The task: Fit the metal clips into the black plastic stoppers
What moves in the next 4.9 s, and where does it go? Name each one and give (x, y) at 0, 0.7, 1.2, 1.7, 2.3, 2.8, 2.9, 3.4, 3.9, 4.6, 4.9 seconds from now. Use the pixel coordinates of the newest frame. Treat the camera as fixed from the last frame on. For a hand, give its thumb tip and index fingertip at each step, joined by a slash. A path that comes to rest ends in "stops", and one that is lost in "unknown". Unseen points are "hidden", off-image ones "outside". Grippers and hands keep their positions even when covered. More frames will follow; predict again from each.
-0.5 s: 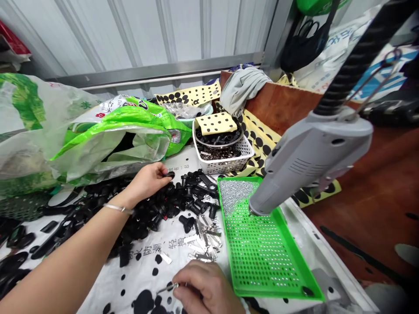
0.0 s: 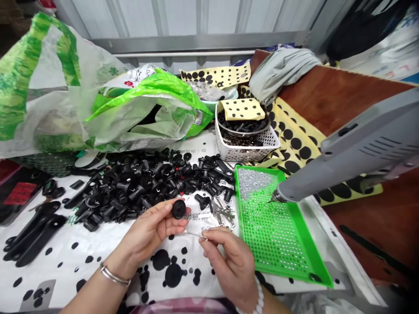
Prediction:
flat metal clip: (195, 235) (190, 227) (190, 230) (188, 237) (184, 244) (184, 248) (185, 247) (186, 248) (183, 244) (175, 245) (171, 246)
round black plastic cap: (179, 209) (178, 222) (182, 228) (183, 240) (179, 245) (180, 249) (181, 248) (183, 249) (180, 243) (173, 245) (170, 247)
left hand: (176, 204)/(183, 200) (175, 223)/(181, 210) (180, 238)/(185, 219) (177, 250)/(186, 231) (171, 242)/(181, 230) (174, 250)/(183, 237) (176, 253)/(183, 236) (172, 252)/(182, 237) (170, 241)/(180, 232) (167, 239)/(179, 240) (166, 242)/(176, 243)
right hand: (206, 243)/(202, 238) (198, 236)/(195, 232) (193, 236)/(192, 236) (188, 238)/(191, 241) (186, 249)/(183, 249) (186, 251)/(184, 254) (187, 251)/(185, 253) (188, 249)/(187, 250) (173, 261)/(182, 224) (162, 264)/(166, 230) (158, 267)/(162, 232)

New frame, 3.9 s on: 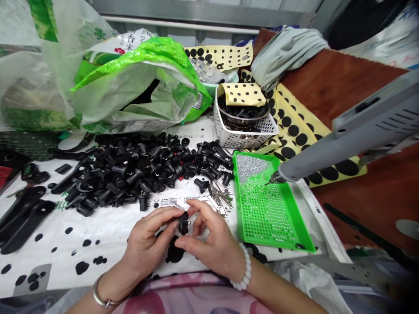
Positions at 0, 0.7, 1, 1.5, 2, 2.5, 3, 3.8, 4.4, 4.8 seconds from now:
flat metal clip: (187, 224) (179, 224) (175, 226) (177, 215) (179, 220) (179, 220) (173, 214) (171, 211) (170, 212) (160, 219)
round black plastic cap: (183, 223) (177, 225) (174, 227) (176, 217) (178, 221) (177, 222) (171, 216) (177, 215) (174, 222) (165, 221)
black plastic stopper stem: hidden hidden hidden hidden hidden hidden hidden (66, 212) (79, 215) (121, 218)
left hand: (173, 221)/(183, 213) (170, 221)/(182, 221) (168, 223)/(179, 223) (174, 218)/(181, 220) (172, 221)/(179, 223) (171, 222)/(176, 227) (168, 216)/(174, 218) (115, 219)/(121, 206) (85, 218)/(80, 208) (124, 221)/(120, 210)
right hand: (178, 239)/(185, 206) (169, 242)/(169, 211) (165, 244)/(165, 213) (166, 231)/(170, 206) (165, 237)/(172, 211) (164, 237)/(169, 220) (159, 239)/(165, 204) (183, 217)/(181, 213) (181, 221)/(178, 219) (174, 222)/(169, 219)

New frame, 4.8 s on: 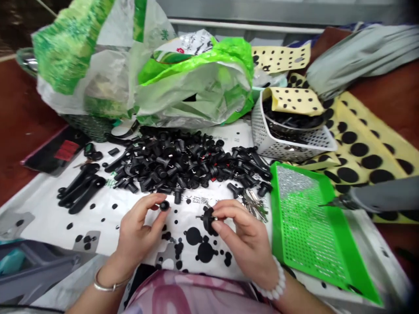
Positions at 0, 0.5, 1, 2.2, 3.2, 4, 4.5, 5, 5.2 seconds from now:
flat metal clip: (204, 217) (209, 225) (214, 217) (218, 224) (219, 215) hidden hidden hidden hidden
round black plastic cap: (209, 220) (206, 224) (209, 217) (213, 225) (214, 213) hidden hidden hidden hidden
black plastic stopper stem: (164, 206) (193, 217) (197, 217) (202, 224) (209, 214) hidden hidden hidden hidden
flat metal clip: hidden hidden hidden hidden hidden (247, 234) (257, 225) (259, 212) (263, 210)
left hand: (163, 209)/(163, 199) (186, 216)/(191, 212) (195, 218)/(200, 211) (203, 226)/(207, 221) (204, 214)/(208, 207) (225, 186)/(227, 177) (232, 184)/(232, 177) (236, 162)/(236, 160) (236, 161)/(236, 160)
right hand: (217, 223)/(214, 219) (215, 228)/(211, 221) (217, 221)/(213, 216) (210, 238)/(212, 219) (210, 219)/(208, 214) (252, 221)/(247, 227) (261, 212)/(256, 216) (270, 218)/(260, 217) (275, 217)/(267, 219)

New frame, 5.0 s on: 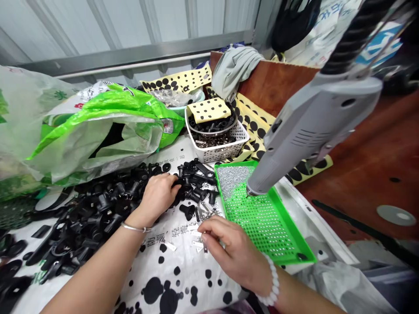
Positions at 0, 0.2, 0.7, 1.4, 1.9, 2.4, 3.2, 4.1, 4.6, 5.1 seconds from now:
flat metal clip: (196, 233) (198, 228) (198, 234) (178, 241) (174, 247) (175, 242) (172, 244) (170, 274) (178, 255) (169, 260)
round black plastic cap: (177, 181) (176, 182) (176, 212) (172, 230) (173, 237) (174, 236) (178, 250) (165, 280) (174, 259) (173, 262)
black plastic stopper stem: hidden hidden hidden hidden hidden hidden hidden hidden (32, 283) (46, 279)
left hand: (178, 184)/(180, 181) (178, 183)/(181, 181) (174, 210)/(175, 204) (167, 238)/(166, 227) (167, 243)/(166, 233) (172, 244)/(169, 235) (162, 259)/(165, 237) (153, 278)/(167, 272) (59, 288)/(65, 274) (53, 281)/(52, 274)
right hand: (206, 234)/(198, 237) (209, 231)/(204, 237) (209, 233)/(206, 229) (190, 255)/(180, 255) (179, 253)/(171, 251) (177, 240)/(177, 246) (184, 248)/(182, 248) (179, 278)/(167, 273) (183, 259)/(176, 255) (183, 261)/(175, 256)

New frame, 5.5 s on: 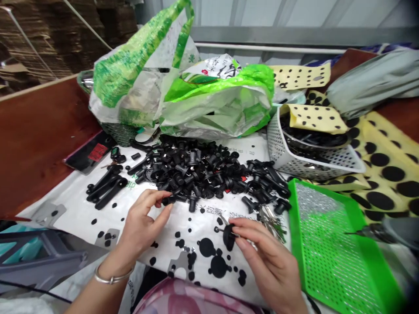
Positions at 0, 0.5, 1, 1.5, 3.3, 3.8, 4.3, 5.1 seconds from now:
flat metal clip: (224, 232) (231, 233) (227, 237) (230, 236) (222, 249) (225, 247) hidden hidden
round black plastic cap: (229, 236) (229, 234) (226, 237) (223, 236) (209, 249) (213, 246) (214, 247) (203, 242)
black plastic stopper stem: (168, 201) (205, 223) (208, 230) (213, 235) (201, 248) (204, 244) (205, 244) (192, 224)
left hand: (168, 203)/(170, 194) (205, 225)/(208, 214) (208, 229)/(211, 223) (226, 248)/(221, 238) (213, 249)/(208, 239) (211, 248)/(208, 240) (209, 247)/(212, 245) (198, 238)/(210, 223)
right hand: (242, 241)/(233, 232) (240, 240)/(230, 231) (234, 244)/(225, 234) (232, 243)/(226, 233) unknown

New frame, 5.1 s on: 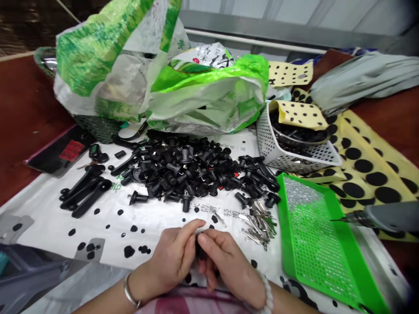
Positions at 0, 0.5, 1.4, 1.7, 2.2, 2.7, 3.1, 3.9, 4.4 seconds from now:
round black plastic cap: (200, 245) (187, 216) (206, 234) (203, 236) (121, 181) (127, 190) (137, 192) hidden hidden
black plastic stopper stem: (187, 228) (179, 216) (196, 234) (192, 235) (115, 183) (122, 187) (132, 187) hidden hidden
flat metal clip: (220, 219) (220, 219) (220, 219) (220, 219) (220, 219) (218, 214) (220, 224) (258, 221) (257, 237)
left hand: (193, 239)/(205, 223) (176, 215)/(174, 198) (193, 236)/(199, 232) (194, 238)/(199, 237) (115, 192)/(107, 181) (120, 192)/(118, 185) (208, 219)/(211, 210) (251, 165)/(244, 166) (248, 148)/(241, 144)
right hand: (197, 233)/(194, 254) (215, 233)/(209, 219) (204, 245)/(196, 219) (201, 248)/(193, 223) (223, 221)/(219, 214) (226, 217)/(221, 222) (226, 224)/(223, 228) (253, 223)/(248, 223) (254, 229)/(245, 223)

